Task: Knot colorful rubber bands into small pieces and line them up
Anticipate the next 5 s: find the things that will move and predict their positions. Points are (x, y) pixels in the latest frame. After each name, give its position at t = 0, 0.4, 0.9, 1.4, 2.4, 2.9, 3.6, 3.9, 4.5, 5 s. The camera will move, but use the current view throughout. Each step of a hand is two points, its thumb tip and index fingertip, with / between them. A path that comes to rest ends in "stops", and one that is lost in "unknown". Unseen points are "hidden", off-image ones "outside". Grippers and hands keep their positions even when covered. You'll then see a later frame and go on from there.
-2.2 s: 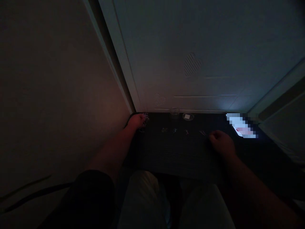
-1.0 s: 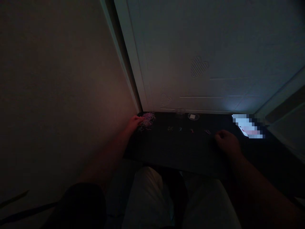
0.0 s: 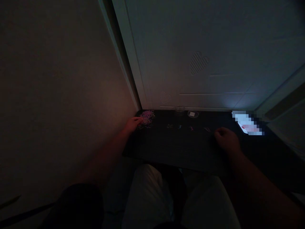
small pink rubber band: hidden hidden (149, 130) (177, 141) stops
left hand: (144, 119)/(143, 120) (140, 117)/(142, 119) (150, 129)/(150, 128) (176, 142)/(176, 137) (172, 144)/(172, 143) (176, 145)/(175, 142) (176, 143)/(176, 143) stops
right hand: (215, 133)/(215, 134) (215, 133)/(214, 134) (215, 133)/(214, 133) (180, 144)/(179, 141) (180, 142)/(179, 142) (181, 141)/(180, 141) (181, 141)/(180, 141) (180, 145)/(179, 140) stops

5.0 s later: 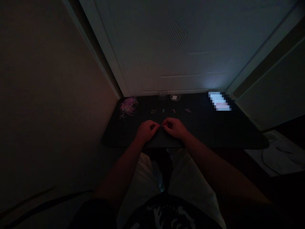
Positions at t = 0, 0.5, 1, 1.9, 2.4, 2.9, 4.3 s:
right hand: (164, 127)/(163, 126) (165, 127)/(164, 127) (166, 127)/(164, 127) (166, 127)/(165, 127) (169, 122)/(170, 122) (168, 122)/(168, 122) (166, 126)/(165, 126)

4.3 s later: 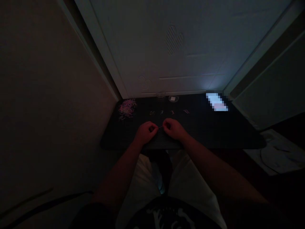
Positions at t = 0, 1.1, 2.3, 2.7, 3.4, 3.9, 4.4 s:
small pink rubber band: (160, 128) (162, 124) (171, 116) (170, 115) (160, 126) stops
right hand: (165, 128)/(164, 128) (167, 123)/(166, 123) (173, 117)/(173, 119) (171, 116)/(171, 118) (163, 126)/(162, 126) (161, 130)/(158, 126) (162, 128)/(160, 128)

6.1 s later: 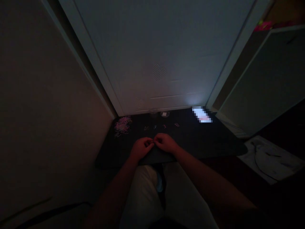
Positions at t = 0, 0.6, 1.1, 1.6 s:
small pink rubber band: (153, 141) (154, 141) (170, 126) (166, 127)
right hand: (156, 143)/(154, 143) (157, 141)/(156, 141) (171, 127)/(170, 129) (167, 127)/(168, 128)

